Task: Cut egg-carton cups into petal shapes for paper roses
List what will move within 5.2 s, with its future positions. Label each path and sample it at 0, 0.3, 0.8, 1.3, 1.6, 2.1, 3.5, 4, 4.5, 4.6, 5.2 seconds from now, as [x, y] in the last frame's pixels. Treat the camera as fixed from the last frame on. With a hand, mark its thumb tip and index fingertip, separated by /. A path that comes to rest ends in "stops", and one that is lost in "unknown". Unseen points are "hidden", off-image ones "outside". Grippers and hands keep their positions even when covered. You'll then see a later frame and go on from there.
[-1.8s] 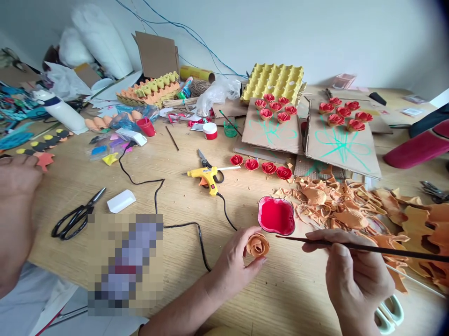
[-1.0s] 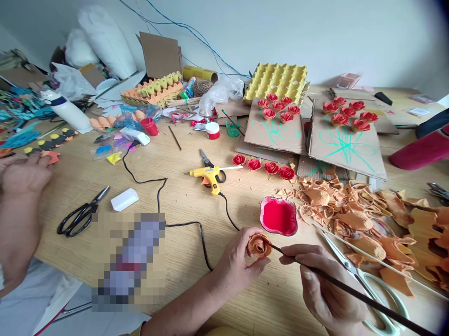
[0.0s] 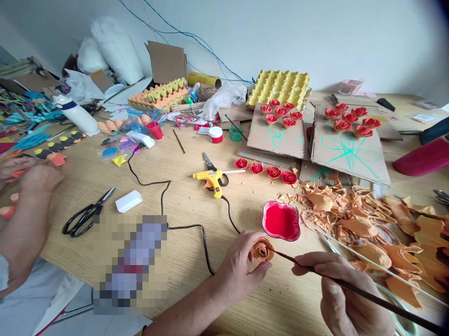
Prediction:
thin dark paintbrush: [354, 289] [367, 281] [382, 278] [402, 284] [406, 288] [430, 296] [432, 280] outside outside outside outside
orange egg-carton rosebud: [262, 250] [262, 249] [258, 247] [263, 256] [264, 257] [264, 260] [259, 258] [258, 258] [261, 260] stops
round orange petal cup: [262, 253] [263, 252] [260, 251] [267, 262] [268, 264] [268, 267] [275, 266] [278, 267] [283, 273] [284, 274] [281, 277]
left hand: [267, 265]/[270, 241] [266, 263]/[265, 242] [260, 257]/[263, 245] [261, 264]/[268, 257] [263, 265]/[266, 260] [259, 267]/[264, 264] [261, 263]/[264, 262] [262, 263]/[264, 260] [266, 267]/[265, 263] stops
right hand: [325, 282]/[314, 276] [339, 273]/[334, 265] [347, 264]/[348, 257] [359, 263]/[355, 261] [361, 263]/[355, 262] [379, 263]/[382, 261] [407, 289]/[399, 271] outside outside outside unknown

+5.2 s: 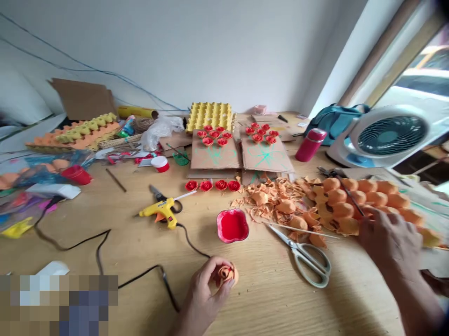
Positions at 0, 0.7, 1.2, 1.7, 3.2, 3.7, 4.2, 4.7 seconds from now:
thin dark paintbrush: [352, 212] [338, 202] stops
orange egg-carton rosebud: [225, 273] [228, 277] [216, 263] [228, 275] stops
left hand: [232, 276]/[232, 272] [234, 283]/[231, 273] [212, 262]/[218, 257] [232, 279]/[230, 269] [224, 270]/[228, 265] [230, 275]/[229, 274] [231, 278]/[229, 274] [228, 281]/[230, 269]

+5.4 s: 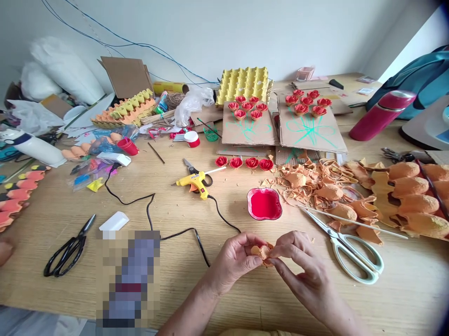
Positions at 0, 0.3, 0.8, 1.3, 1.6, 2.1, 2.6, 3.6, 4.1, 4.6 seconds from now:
orange egg-carton rosebud: [260, 252] [261, 253] [264, 254] [246, 242] [238, 237] [223, 229] [202, 230] [206, 226] [222, 228] [225, 225]
round orange petal cup: [269, 257] [269, 257] [269, 257] [267, 255] [262, 255] [253, 252] stops
left hand: [265, 259]/[266, 247] [266, 261]/[267, 249] [268, 265]/[271, 252] [251, 249]/[253, 238] [242, 242]/[242, 232] [228, 235]/[226, 224] [207, 229]/[204, 222] [212, 227]/[208, 221] [226, 231]/[223, 223] unknown
right hand: [272, 255]/[269, 257] [277, 254]/[275, 259] [290, 249]/[287, 250] [271, 270]/[267, 239] [265, 263]/[258, 242] [260, 250]/[255, 234] [201, 190]/[204, 184] [213, 182]/[211, 188] unknown

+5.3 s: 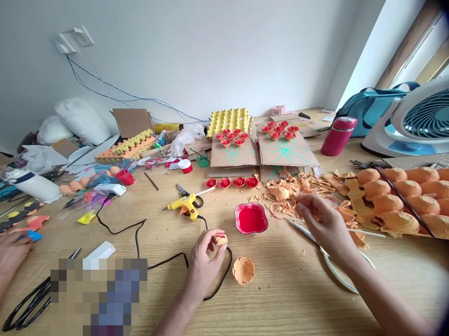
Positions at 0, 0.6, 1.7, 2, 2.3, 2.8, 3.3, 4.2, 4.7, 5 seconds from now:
orange egg-carton rosebud: [220, 240] [240, 269] stops
dish of red paint: [251, 219] [251, 219] [251, 219] [251, 219] [251, 219] [251, 219] [256, 220] [192, 178] [197, 173] [198, 172]
left hand: [221, 242]/[223, 235] [238, 275]/[249, 256] unknown
right hand: [297, 206]/[294, 202] [290, 215]/[285, 211] [291, 215]/[285, 216] [293, 216]/[286, 217] [294, 218]/[286, 218] [296, 216]/[289, 215] [293, 218]/[286, 220] [289, 225]/[279, 224] [294, 223]/[279, 221] [291, 222]/[276, 221]

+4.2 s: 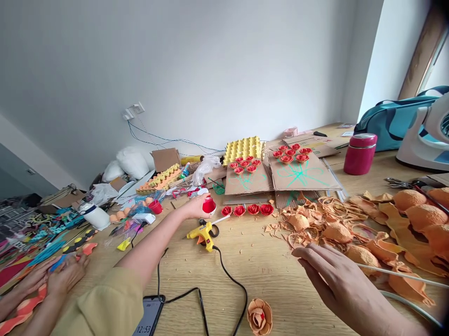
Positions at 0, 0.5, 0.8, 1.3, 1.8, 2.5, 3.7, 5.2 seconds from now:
orange egg-carton rosebud: [259, 317] [259, 317] [259, 317] [259, 317] [259, 317] [259, 316] [239, 252] [233, 255]
round orange petal cup: [260, 317] [260, 317] [260, 317] [260, 317] [260, 317] [260, 316] [240, 253] [233, 257]
rough orange egg-carton cup: hidden hidden hidden hidden hidden [335, 233] [321, 226] [286, 278]
left hand: [210, 217]/[212, 196] [219, 205]/[218, 196] [218, 208]/[218, 192] [212, 201]/[212, 189] [245, 280]/[245, 260] outside/[261, 276] [243, 258]/[243, 236] [289, 304]/[277, 261]
right hand: [304, 262]/[293, 261] [307, 260]/[291, 257] [305, 259]/[288, 257] [306, 256]/[299, 263] [341, 250]/[344, 258] [368, 243]/[371, 253] [311, 228]/[301, 216] [296, 270]/[283, 268]

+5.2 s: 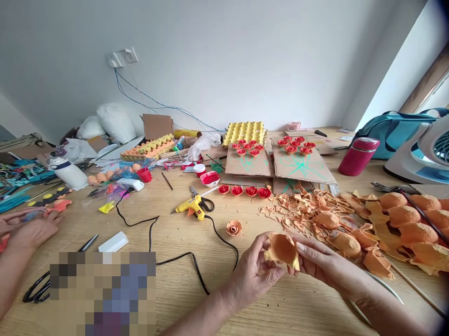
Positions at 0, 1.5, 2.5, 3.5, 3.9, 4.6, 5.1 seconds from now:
orange egg-carton rosebud: [234, 228] [229, 226] [223, 211] stops
round orange petal cup: [234, 230] [229, 228] [223, 213] stops
rough orange egg-carton cup: [282, 251] [298, 286] hidden [268, 248] [262, 244] [280, 265] [285, 265]
white-handled scissors: [359, 289] hidden hidden [343, 273] [297, 243] [283, 234] [290, 234]
left hand: [286, 271]/[276, 237] [291, 304]/[294, 280] unknown
right hand: [296, 245]/[280, 243] [237, 226]/[228, 229] [229, 216]/[220, 204] [352, 292]/[351, 282] [303, 254]/[301, 251] [281, 254]/[276, 242] [285, 259]/[281, 245]

